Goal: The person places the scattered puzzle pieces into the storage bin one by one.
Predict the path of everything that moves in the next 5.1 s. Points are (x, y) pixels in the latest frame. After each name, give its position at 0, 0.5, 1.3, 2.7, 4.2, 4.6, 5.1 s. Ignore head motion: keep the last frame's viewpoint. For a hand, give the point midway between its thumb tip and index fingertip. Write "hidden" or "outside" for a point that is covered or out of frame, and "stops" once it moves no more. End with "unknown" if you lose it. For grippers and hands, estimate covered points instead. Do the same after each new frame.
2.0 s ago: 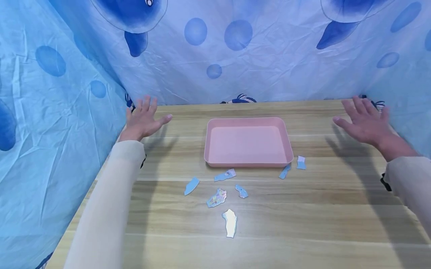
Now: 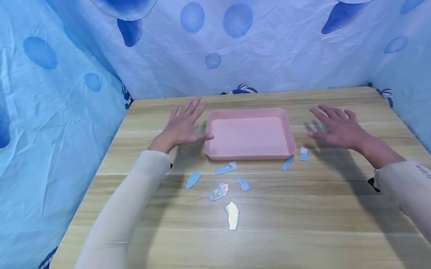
small square blue and white puzzle piece: (304, 154) (304, 154) (304, 154) (304, 152) (303, 150) (306, 136) (301, 132)
left hand: (206, 117) (214, 135) (209, 142) stops
right hand: (308, 120) (304, 129) (303, 133) (297, 148) (299, 151) (305, 135) (298, 131)

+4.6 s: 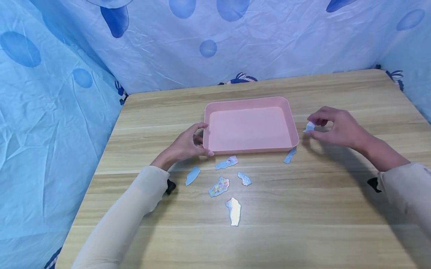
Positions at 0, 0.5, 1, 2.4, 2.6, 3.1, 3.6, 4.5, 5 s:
small square blue and white puzzle piece: (309, 128) (304, 124) (290, 119) (234, 114) (227, 117) (224, 114) (219, 116) (218, 116) (219, 120)
right hand: (308, 127) (301, 123) (287, 121) (227, 116) (220, 119) (220, 116) (214, 118) (213, 120) (212, 115)

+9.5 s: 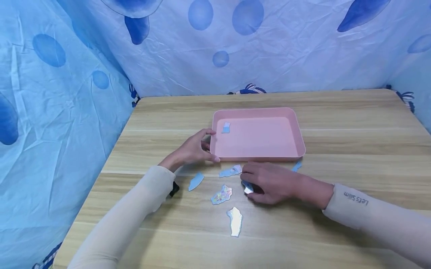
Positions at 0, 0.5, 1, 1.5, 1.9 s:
small irregular blue puzzle piece: (247, 188) (246, 162) (249, 137) (241, 121) (235, 121)
right hand: (242, 191) (240, 165) (243, 138) (236, 122) (231, 123)

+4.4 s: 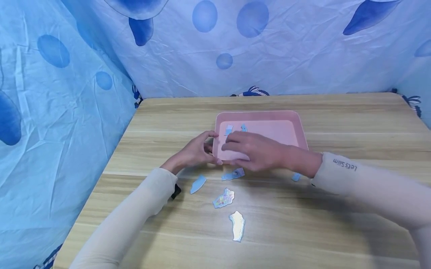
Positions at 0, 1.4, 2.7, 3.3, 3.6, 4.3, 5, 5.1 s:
multicolored patterned puzzle piece: (224, 199) (222, 200) (228, 205) (227, 205) (225, 196) (247, 128) (260, 114) (261, 115)
right hand: (223, 158) (218, 205) (230, 204) (229, 204) (228, 193) (247, 130) (260, 115) (261, 116)

